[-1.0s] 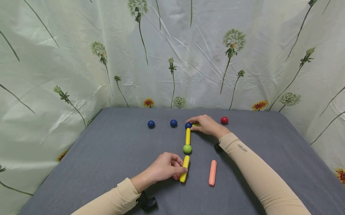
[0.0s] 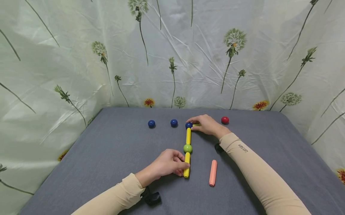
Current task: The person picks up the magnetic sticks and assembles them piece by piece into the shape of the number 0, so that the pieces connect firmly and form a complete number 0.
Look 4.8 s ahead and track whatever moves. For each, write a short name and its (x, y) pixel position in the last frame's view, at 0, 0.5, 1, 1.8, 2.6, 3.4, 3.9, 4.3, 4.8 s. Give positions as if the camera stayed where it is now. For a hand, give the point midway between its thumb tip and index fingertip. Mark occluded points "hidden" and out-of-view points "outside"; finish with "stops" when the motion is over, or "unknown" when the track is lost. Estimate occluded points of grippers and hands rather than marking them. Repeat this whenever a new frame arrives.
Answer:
blue ball: (174, 123) (174, 123) (174, 123) (174, 123) (174, 123) (174, 123) (183, 120) (192, 123) (200, 130)
left hand: (187, 166) (187, 165) (184, 162) (184, 168) (188, 175) (186, 173) (184, 165) (183, 152) (186, 150)
right hand: (187, 126) (187, 126) (187, 126) (186, 122) (173, 122) (171, 123) (180, 121) (190, 124) (198, 132)

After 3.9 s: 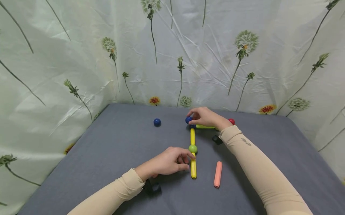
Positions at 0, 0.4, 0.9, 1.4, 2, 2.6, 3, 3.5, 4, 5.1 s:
yellow magnetic stick: (194, 165) (194, 165) (194, 165) (194, 165) (192, 163) (190, 159) stops
blue ball: (189, 120) (198, 124) (206, 131) (206, 143) (204, 161) (196, 172) (194, 172) (192, 174) stops
green ball: (193, 149) (193, 149) (193, 149) (194, 149) (193, 147) (191, 144) stops
left hand: (191, 165) (189, 152) (192, 150) (194, 150) (193, 148) (191, 144) (191, 143) (191, 143) (191, 143) (192, 163)
right hand: (186, 121) (196, 124) (204, 132) (205, 145) (201, 165) (193, 175) (191, 175) (189, 176) (189, 176) (211, 171)

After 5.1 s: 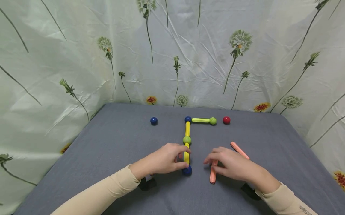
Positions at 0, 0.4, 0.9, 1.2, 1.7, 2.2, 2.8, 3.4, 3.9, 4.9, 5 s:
pink magnetic stick: (155, 163) (155, 163) (155, 163) (155, 163) (155, 163) (155, 163) (155, 163) (155, 163) (155, 163) (163, 147) (166, 144)
pink magnetic stick: (213, 171) (213, 171) (214, 170) (219, 167) (221, 164) (223, 160) stops
left hand: (188, 161) (190, 170) (190, 172) stops
right hand: (207, 167) (214, 167) (217, 170) (224, 168) (222, 160) (183, 141) (161, 148) (158, 152) (157, 154) (170, 145) (173, 143)

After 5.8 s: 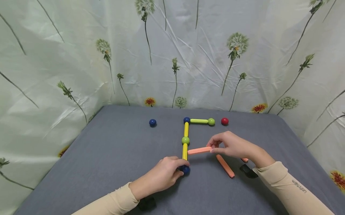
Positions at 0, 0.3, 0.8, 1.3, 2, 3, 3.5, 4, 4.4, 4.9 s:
pink magnetic stick: (200, 150) (203, 161) (205, 170) (203, 173) (202, 175) (202, 171) stops
pink magnetic stick: (226, 166) (226, 166) (226, 166) (226, 166) (226, 166) (226, 166) (227, 161) (230, 156) (233, 154) (235, 154)
right hand: (208, 153) (211, 164) (213, 174) (212, 176) (210, 180) (217, 164) (221, 162) (226, 156) (230, 154) (228, 148)

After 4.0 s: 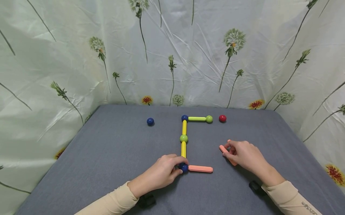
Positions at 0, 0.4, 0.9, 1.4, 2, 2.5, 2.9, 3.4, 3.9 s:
right hand: (224, 153) (228, 152) (226, 146) (202, 127) (168, 120) (151, 121) (146, 124) (146, 126) (150, 128)

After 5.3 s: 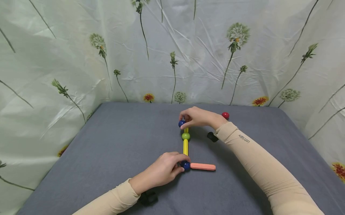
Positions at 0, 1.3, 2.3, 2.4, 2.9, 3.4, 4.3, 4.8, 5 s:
blue ball: (182, 124) (218, 144) (224, 161) (223, 162) (223, 164) (222, 165) stops
right hand: (179, 127) (216, 148) (222, 164) (222, 165) (221, 167) (220, 168) (219, 169) (221, 166) (226, 160)

